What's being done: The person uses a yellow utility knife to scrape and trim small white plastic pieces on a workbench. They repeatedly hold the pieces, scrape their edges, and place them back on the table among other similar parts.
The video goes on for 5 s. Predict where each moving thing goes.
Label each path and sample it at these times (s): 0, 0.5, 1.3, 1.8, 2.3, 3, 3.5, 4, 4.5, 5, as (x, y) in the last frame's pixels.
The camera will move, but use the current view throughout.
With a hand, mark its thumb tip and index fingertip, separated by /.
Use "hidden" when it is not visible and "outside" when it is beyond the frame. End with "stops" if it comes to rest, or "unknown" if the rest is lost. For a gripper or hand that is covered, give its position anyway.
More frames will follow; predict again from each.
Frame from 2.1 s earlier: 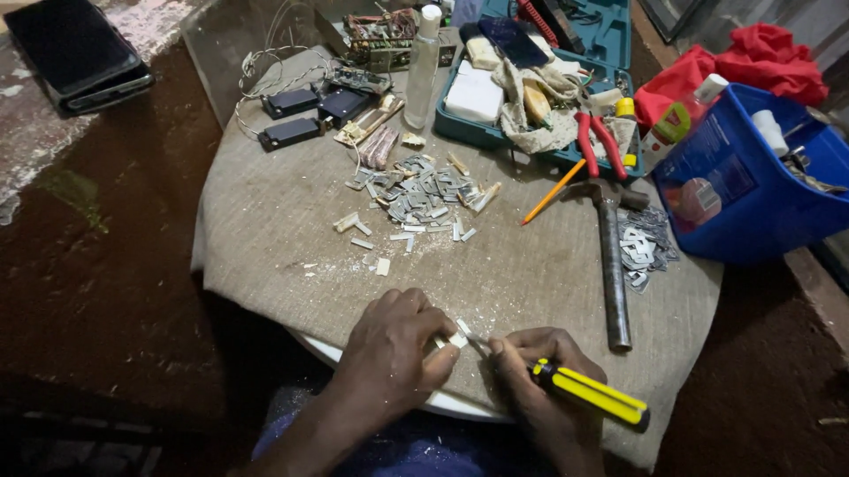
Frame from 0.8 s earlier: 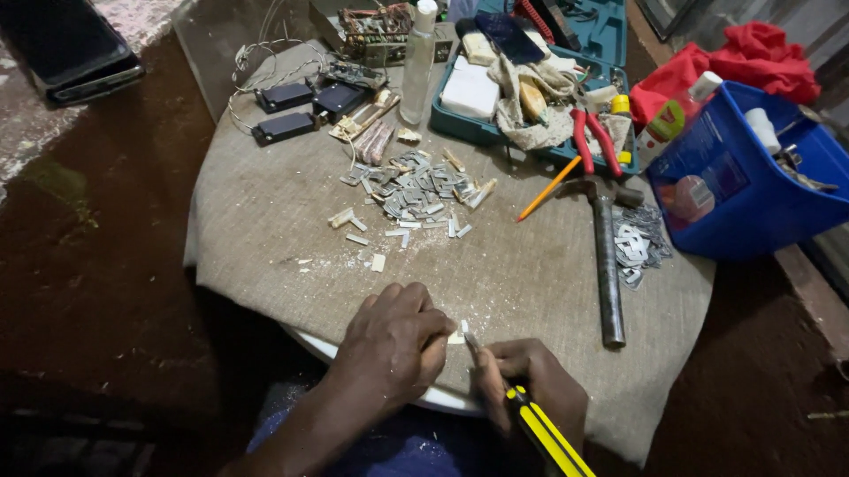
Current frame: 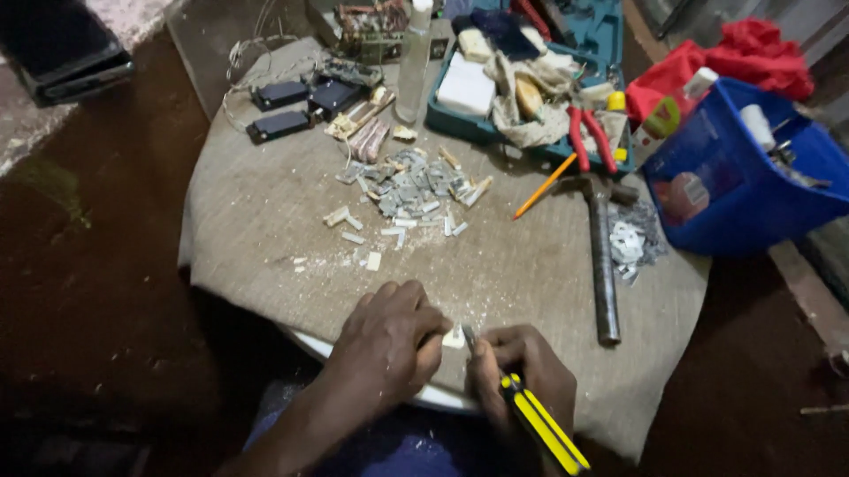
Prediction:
yellow and black screwdriver: (521, 399) (534, 405) (520, 412) (526, 411) (530, 420) (572, 407) (569, 397) (589, 363) (554, 340) (547, 336)
small metal plate piece with white plastic: (454, 337) (455, 337) (454, 341) (456, 340) (457, 339) (445, 321) (450, 306) (461, 312) (445, 312) (448, 317)
left hand: (434, 345)/(444, 332) (446, 344)/(445, 330) (441, 344)/(441, 334) (441, 342)/(440, 333) (439, 340)/(439, 333) (441, 328)/(429, 327) (446, 302)/(444, 297) (459, 307)/(465, 299) (447, 306)/(458, 291) (446, 310)/(458, 297)
right hand: (481, 340)/(479, 360) (487, 352)/(500, 376) (483, 355)/(491, 379) (482, 359)/(500, 381) (485, 366)/(502, 387) (533, 345)/(542, 364) (520, 342)/(525, 356) (523, 336)/(521, 327) (494, 337)/(497, 325) (484, 338)/(487, 334)

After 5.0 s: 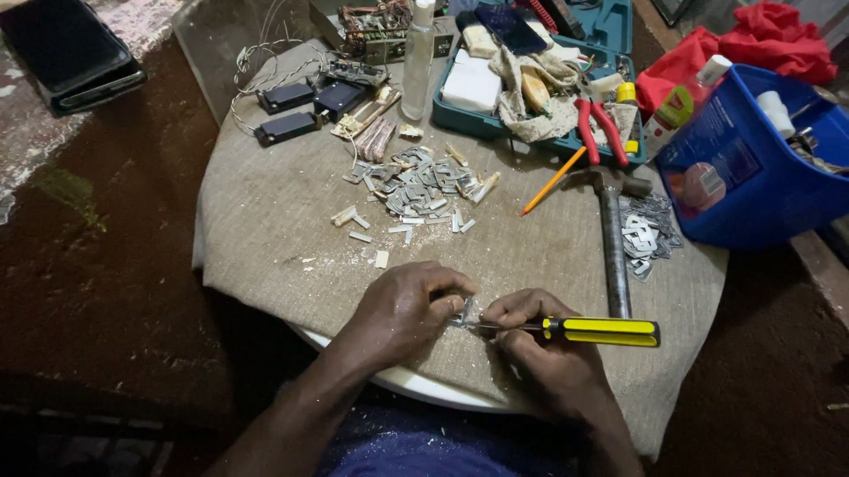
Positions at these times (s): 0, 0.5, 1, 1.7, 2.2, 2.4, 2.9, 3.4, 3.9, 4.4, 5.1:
yellow and black screwdriver: (562, 330) (561, 325) (556, 312) (555, 319) (553, 305) (561, 306) (553, 319) (579, 318) (551, 338) (568, 297) (550, 301)
right hand: (499, 332)/(502, 328) (493, 330)/(505, 331) (487, 325)/(493, 323) (490, 328)/(493, 328) (494, 317)/(494, 315) (501, 314)/(502, 309) (485, 322)/(489, 316) (506, 314)/(512, 311) (485, 324)/(492, 313) (510, 292)/(502, 293) (499, 316)/(510, 290)

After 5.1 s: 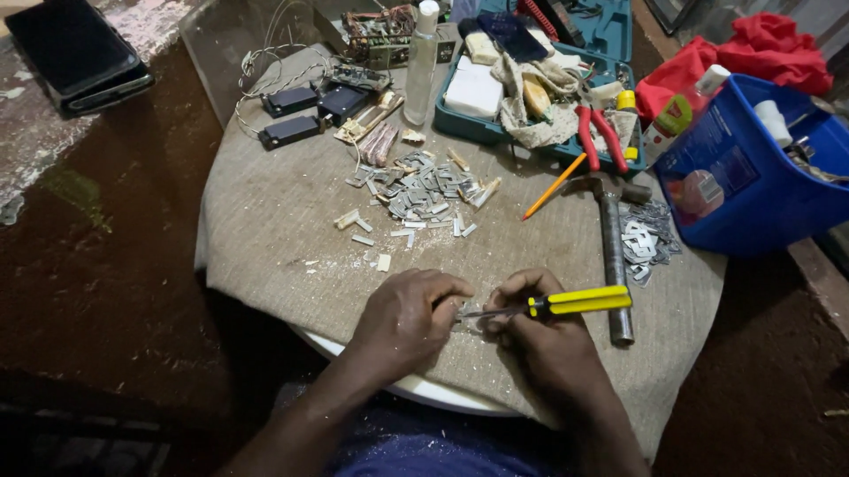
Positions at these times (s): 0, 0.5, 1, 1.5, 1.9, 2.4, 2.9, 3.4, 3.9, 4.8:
yellow and black screwdriver: (547, 306) (577, 272) (567, 280) (559, 276) (559, 274) (558, 277) (554, 279) (588, 285) (550, 287) (541, 296)
left hand: (453, 299)/(471, 293) (460, 303)/(472, 290) (460, 311)/(474, 296) (459, 316)/(477, 294) (458, 315)/(479, 292) (459, 314)/(478, 290) (457, 310)/(476, 291) (461, 314)/(473, 294) (458, 313)/(473, 302) (453, 309)/(472, 299)
right hand: (496, 320)/(507, 294) (542, 279)/(515, 304) (498, 302)/(490, 301) (496, 296)/(487, 295) (496, 294)/(487, 298) (494, 298)/(489, 296) (491, 301)/(484, 305) (513, 292)/(510, 290) (489, 312)/(480, 313) (485, 321)/(477, 327)

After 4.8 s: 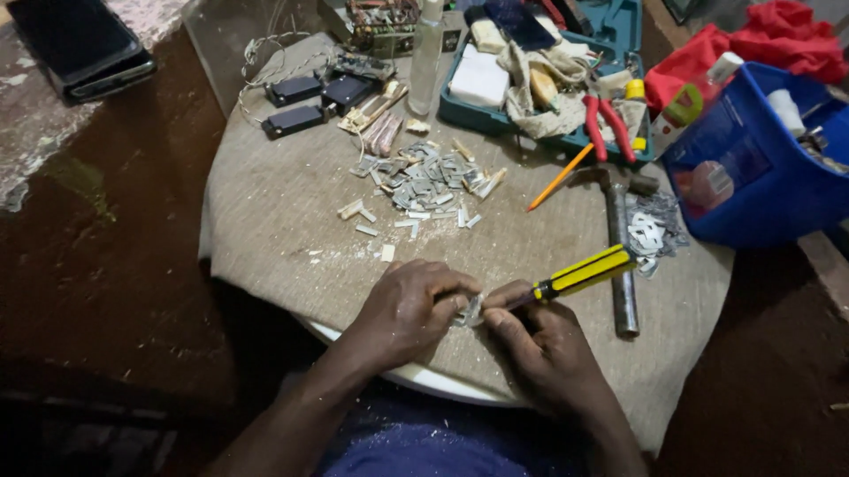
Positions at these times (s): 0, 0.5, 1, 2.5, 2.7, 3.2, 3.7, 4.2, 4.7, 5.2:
yellow and black screwdriver: (550, 288) (546, 297) (552, 295) (552, 285) (553, 285) (624, 303) (618, 313) (534, 349) (537, 345) (545, 354)
left hand: (461, 301)/(480, 291) (462, 299)/(475, 290) (461, 301)/(479, 292) (463, 300)/(479, 284) (463, 299)/(479, 286) (471, 316)/(471, 305) (473, 305)/(475, 312) (463, 283)/(484, 270) (486, 299)/(485, 315) (483, 293)/(463, 331)
right hand: (494, 312)/(485, 318) (488, 318)/(481, 313) (490, 316)/(482, 313) (491, 308)/(482, 309) (494, 307)/(488, 308) (562, 293)/(553, 280) (549, 297)/(546, 287) (486, 318)/(485, 303) (494, 309)/(500, 326) (501, 308)/(513, 346)

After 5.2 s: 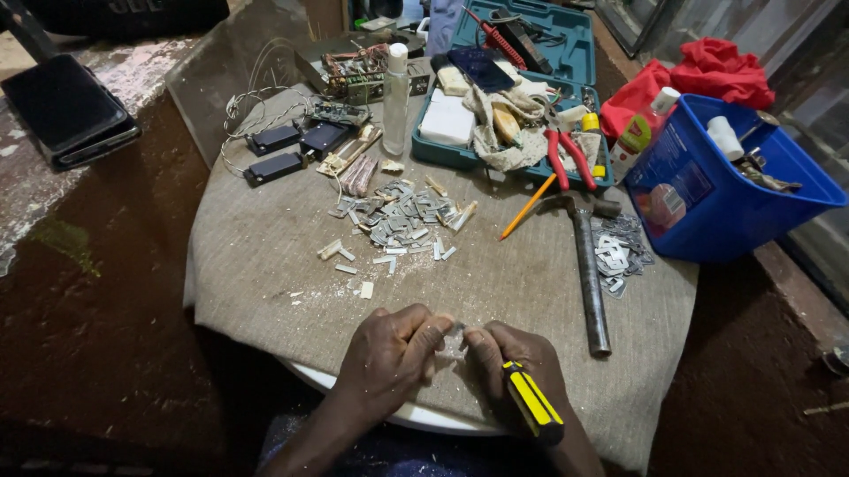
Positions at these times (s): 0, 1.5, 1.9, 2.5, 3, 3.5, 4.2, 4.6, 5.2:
yellow and black screwdriver: (515, 376) (518, 378) (517, 378) (537, 370) (479, 281) (466, 247) (567, 375) (586, 394) (610, 417)
small metal plate piece with white plastic: (454, 335) (462, 345) (467, 351) (443, 339) (449, 331) (442, 325) (442, 325) (451, 324) (471, 336)
left hand: (450, 321)/(435, 359) (457, 357)/(467, 331) (465, 373)/(473, 340) (441, 350)/(450, 343) (444, 341)/(446, 341) (442, 337)/(448, 333) (440, 337)/(441, 335) (447, 335)/(444, 334) (467, 346)/(444, 353)
right hand: (471, 334)/(486, 370) (472, 345)/(459, 349) (474, 345)/(460, 351) (486, 338)/(484, 310) (516, 301)/(510, 268) (455, 254)/(472, 217) (565, 395)/(588, 382) unknown

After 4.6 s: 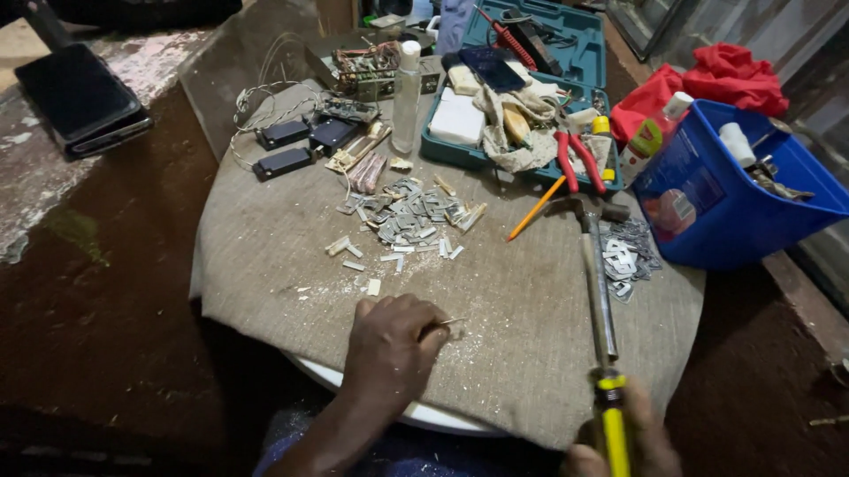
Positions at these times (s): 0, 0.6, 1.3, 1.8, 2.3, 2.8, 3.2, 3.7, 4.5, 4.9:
yellow and black screwdriver: (580, 394) (603, 418) (547, 411) (507, 407) (501, 407) (584, 430) (620, 448) (547, 405) (523, 383) (497, 341)
small metal plate piece with white plastic: (450, 322) (470, 334) (461, 332) (449, 329) (443, 322) (444, 339) (447, 335) (444, 326) (437, 329) (456, 339)
left hand: (446, 332)/(443, 331) (465, 344)/(442, 350) (452, 337)/(449, 330) (443, 330)/(439, 333) (439, 329)/(431, 331) (438, 338)/(437, 329) (436, 340)/(440, 334) (437, 333)/(441, 332) (429, 327)/(449, 319) (448, 338)/(468, 324)

